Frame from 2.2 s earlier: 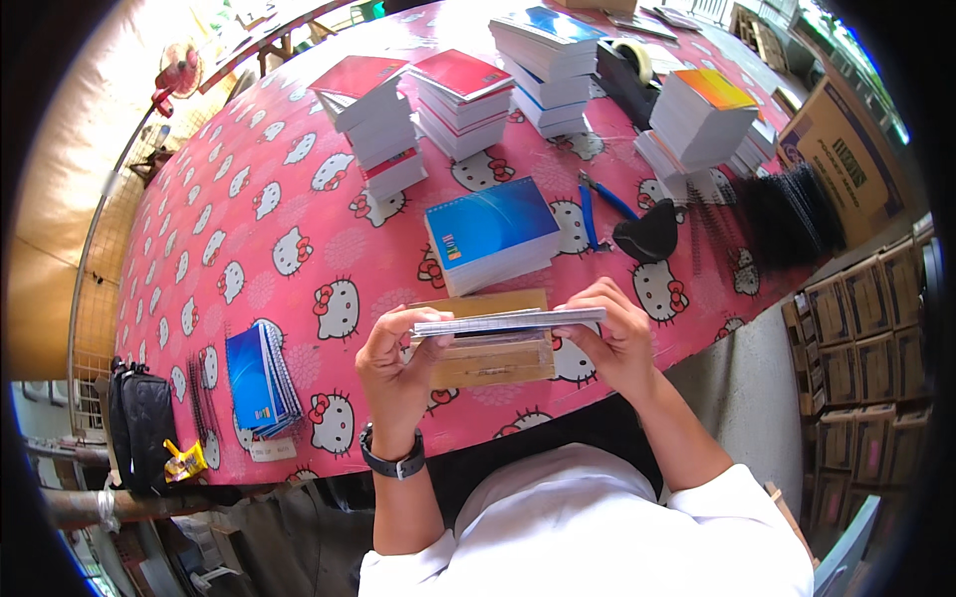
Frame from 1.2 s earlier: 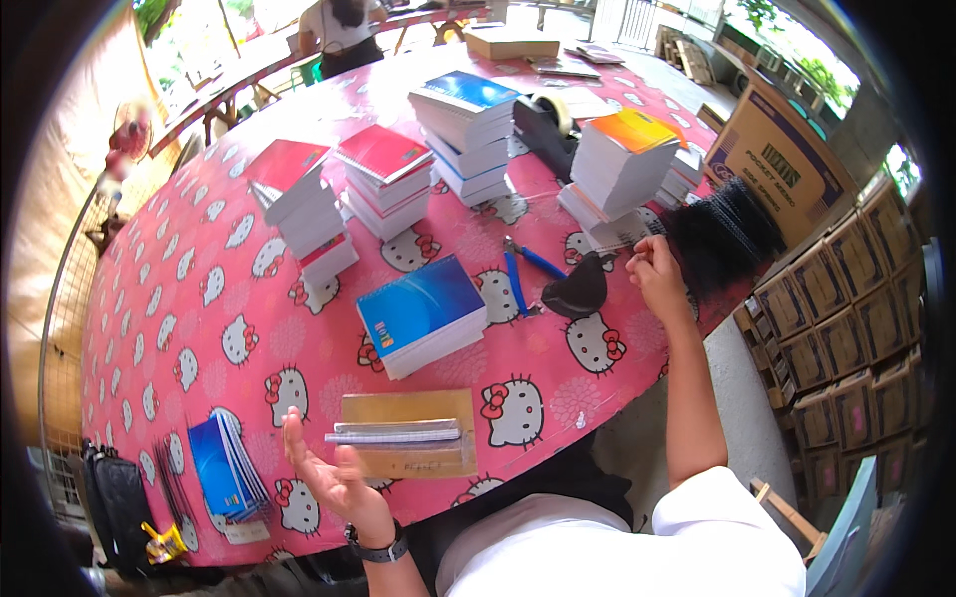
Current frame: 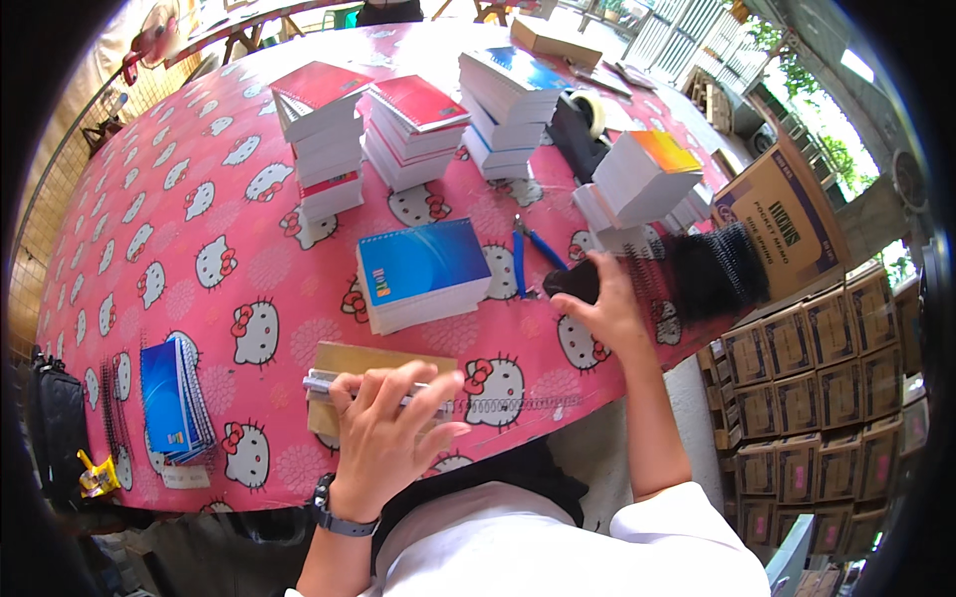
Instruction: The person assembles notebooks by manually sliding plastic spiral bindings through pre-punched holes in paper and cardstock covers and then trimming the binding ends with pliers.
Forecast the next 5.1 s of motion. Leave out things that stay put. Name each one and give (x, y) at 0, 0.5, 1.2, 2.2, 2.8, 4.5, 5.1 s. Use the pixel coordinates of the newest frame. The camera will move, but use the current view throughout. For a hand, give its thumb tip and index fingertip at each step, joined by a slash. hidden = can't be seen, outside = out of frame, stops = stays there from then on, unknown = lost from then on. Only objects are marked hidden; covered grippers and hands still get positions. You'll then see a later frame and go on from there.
blue notebook: (373, 391) (382, 407) (395, 412) (386, 400) (408, 408) (454, 434) (151, 422)
slotted wooden holder: (382, 393) (391, 402) (387, 411) (385, 415) (407, 425) stops
black rubber pad: (575, 282) (547, 300) (494, 432) (426, 378) (441, 397) (543, 328) (543, 328)
black spiral coil: (515, 404) (502, 431) hidden (469, 409) (453, 413) (478, 396) (154, 412)
left hand: (456, 412)/(453, 392) (448, 434)/(448, 420) (412, 425)/(398, 396) (376, 408)/(327, 362) (393, 415)/(363, 376) (443, 417)/(436, 410) (120, 338)/(129, 345)
right hand: (554, 302)/(589, 251) (529, 332)/(552, 271) (552, 472)/(476, 420) (436, 404)/(421, 368) (474, 418)/(428, 391) (433, 426)/(465, 397) (496, 369)/(504, 303)

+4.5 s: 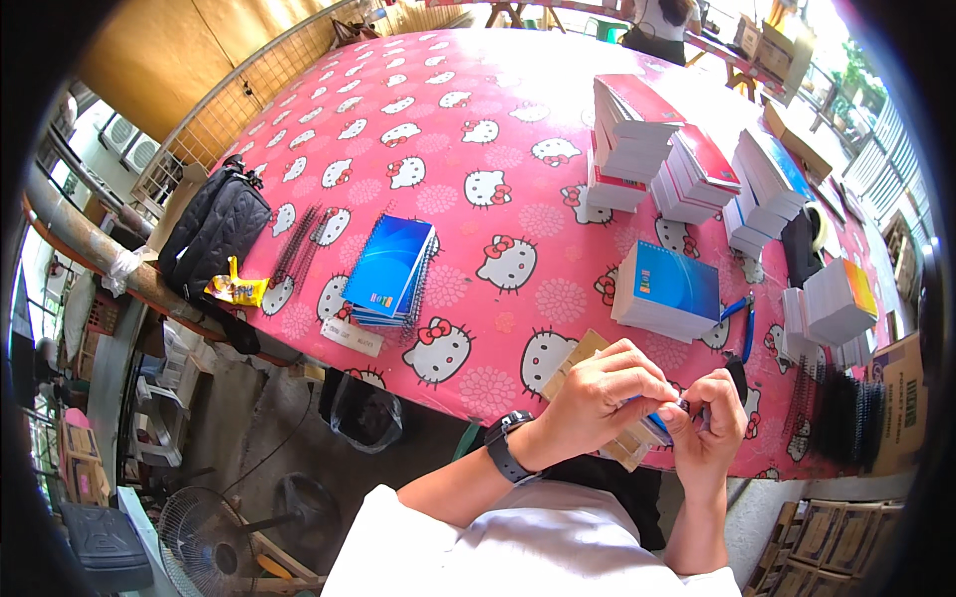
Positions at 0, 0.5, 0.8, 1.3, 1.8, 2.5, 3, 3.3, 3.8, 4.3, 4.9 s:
blue notebook: (654, 422) (402, 266) stops
blue notebook: (675, 281) (675, 281) (675, 281) (680, 288) (681, 289) (684, 289) (684, 280) (677, 286) (702, 307) (636, 414) (618, 397)
black spiral coil: (680, 406) (395, 263) (417, 267) stops
left hand: (663, 403)/(668, 393) (395, 187)/(392, 199) (451, 200)/(446, 180) (673, 325)/(686, 295) (671, 322)/(681, 294) (674, 313)/(683, 293) (680, 299)/(683, 287) (680, 295)/(681, 285) (685, 345)/(725, 332) (599, 395)/(610, 348) (589, 355)/(593, 323)
right hand: (654, 405)/(685, 396) (708, 390)/(731, 347) (703, 393)/(712, 375) (684, 410)/(690, 398) (680, 412)/(684, 398) (678, 410)/(682, 397) (677, 396)/(678, 383) (676, 372)/(672, 363) (766, 357)/(738, 331) (656, 455)/(686, 418) (799, 379)/(802, 383)

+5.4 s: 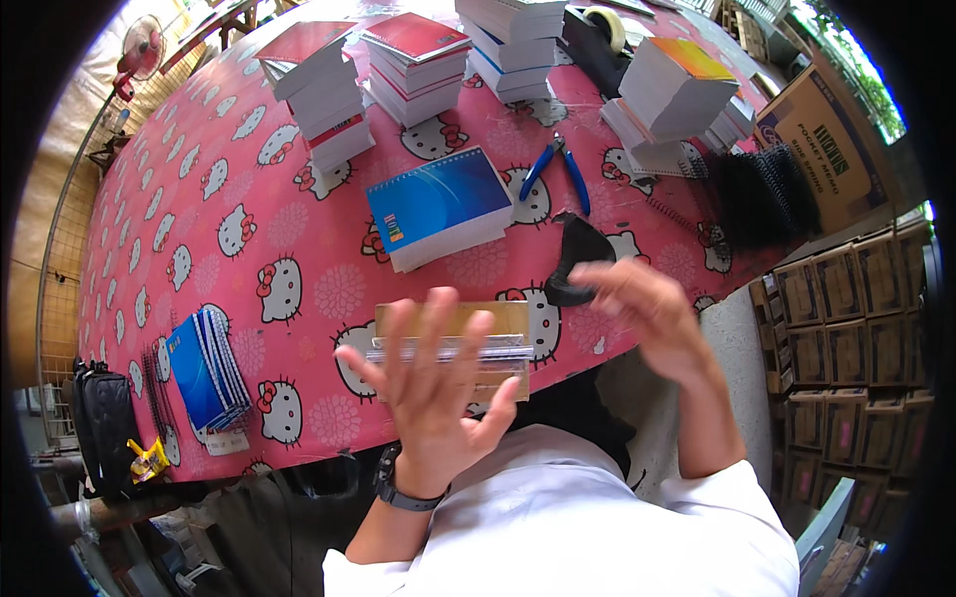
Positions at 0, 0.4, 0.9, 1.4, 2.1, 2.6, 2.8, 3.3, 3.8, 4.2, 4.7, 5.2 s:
blue notebook: (451, 355) (455, 347) (447, 353) (445, 353) (444, 350) (448, 354) (446, 355) (445, 348) (456, 351) (484, 362) (474, 360) (478, 377)
black rubber pad: (580, 260) (580, 260) (580, 260) (578, 282) (548, 357) (495, 313) (482, 321) (483, 332) (469, 294) (577, 277) (586, 260) (586, 260)
black spiral coil: (605, 298) (570, 352) (602, 384) (571, 379) (523, 369) (513, 369) (500, 371) (451, 372) (452, 351) (509, 360) (508, 348) (508, 364)
left hand: (490, 365)/(475, 316) (512, 360)/(517, 353) (539, 379)/(533, 357) (535, 383)/(526, 352) (442, 362)/(390, 314) (434, 361)/(383, 305) (436, 358)/(385, 307) (413, 351)/(388, 307) (396, 348)/(390, 314) (457, 351)/(458, 324) (472, 350)/(462, 331) (495, 359)/(491, 347)
right hand: (611, 297)/(597, 256) (557, 364)/(540, 342) (575, 321)/(560, 265) (591, 332)/(565, 272) (545, 387)/(519, 321) (494, 350)/(484, 292) (478, 347)/(464, 299) (491, 368)/(449, 325) (469, 321)/(454, 292) (556, 332)/(565, 269) (494, 347)/(497, 314) (487, 361)/(514, 334)

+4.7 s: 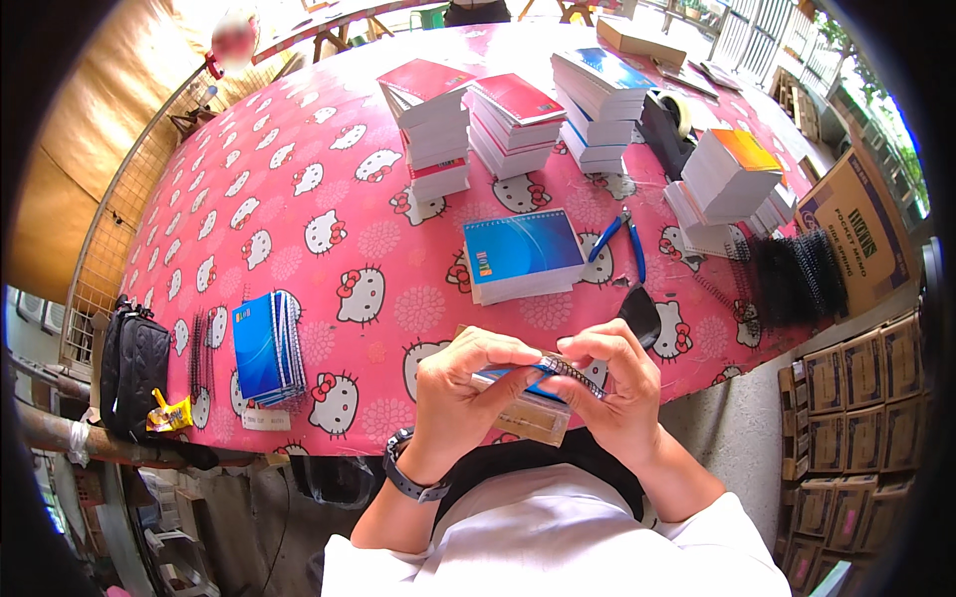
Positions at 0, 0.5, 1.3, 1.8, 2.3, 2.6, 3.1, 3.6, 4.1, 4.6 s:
blue notebook: (538, 379) (538, 393) (257, 346) (270, 329) (263, 338) stops
black spiral coil: (568, 372) (567, 383) (284, 338) (295, 325) (287, 330) stops
left hand: (534, 374)/(530, 356) (554, 383)/(554, 370) (246, 378)/(225, 373) (294, 339)/(248, 315) (297, 355)/(237, 323) (360, 299)/(309, 260) (512, 281)/(516, 251) (508, 275)/(512, 252) (508, 270)/(512, 252) (508, 265)/(512, 249)
right hand: (554, 373)/(563, 345) (546, 384)/(572, 364) (584, 338)/(600, 284) (594, 335)/(608, 291) (596, 336)/(607, 296) (592, 336)/(602, 310) (598, 324)/(608, 314) stops

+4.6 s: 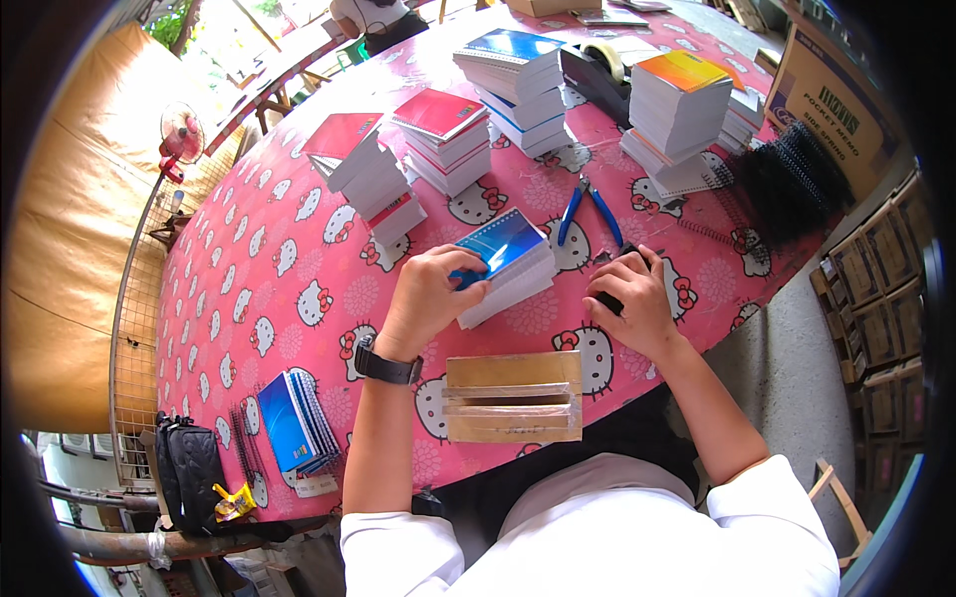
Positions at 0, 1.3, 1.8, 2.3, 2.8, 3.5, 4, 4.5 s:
blue notebook: (493, 251) (497, 253) (524, 376) (509, 396) (513, 384) (507, 377) (504, 376) (512, 374)
black spiral coil: hidden hidden hidden hidden (716, 237) (685, 248) (661, 294) (661, 294)
left hand: (481, 283)/(480, 265) (485, 289)/(470, 241) (443, 376)/(429, 353) (469, 403)/(447, 352) (457, 384)/(437, 345) (548, 381)/(554, 376) stops
right hand: (588, 302)/(596, 295) (517, 235)/(532, 210) (584, 383)/(580, 357) (558, 388)/(546, 359) (698, 240)/(699, 227) (684, 221)/(666, 208) (764, 192)/(756, 190) (728, 289)/(739, 292)

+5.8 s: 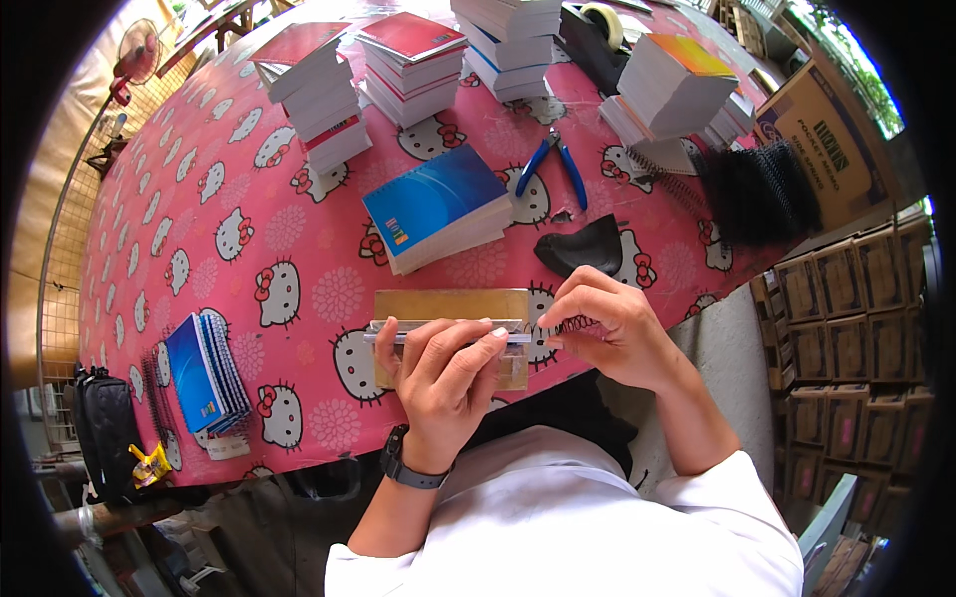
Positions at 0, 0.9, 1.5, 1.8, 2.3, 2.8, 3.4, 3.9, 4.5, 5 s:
black rubber pad: (583, 248) (583, 248) (574, 275) (571, 304) (538, 296) (542, 313) (567, 276) (556, 290) (548, 299) (511, 298)
black spiral coil: (568, 325) (549, 354) (581, 360) (601, 356) (590, 345) (596, 353) (576, 350) (580, 348) (579, 346) (571, 351)
left hand: (494, 349)/(503, 338) (525, 350)/(520, 335) (533, 361)/(519, 340) (507, 357)/(491, 308) (447, 352)/(380, 297) (482, 354)/(474, 315) (497, 358)/(494, 337) (484, 363)/(492, 342) (485, 354)/(491, 336) (450, 350)/(389, 297)
right hand: (556, 342)/(548, 324) (548, 356)/(525, 305) (573, 306)/(573, 254) (613, 334)/(552, 296) (578, 332)/(534, 300) (580, 338)/(525, 301) (626, 284)/(553, 268) (610, 304)/(540, 281) (601, 313)/(531, 290) (538, 348)/(511, 291)

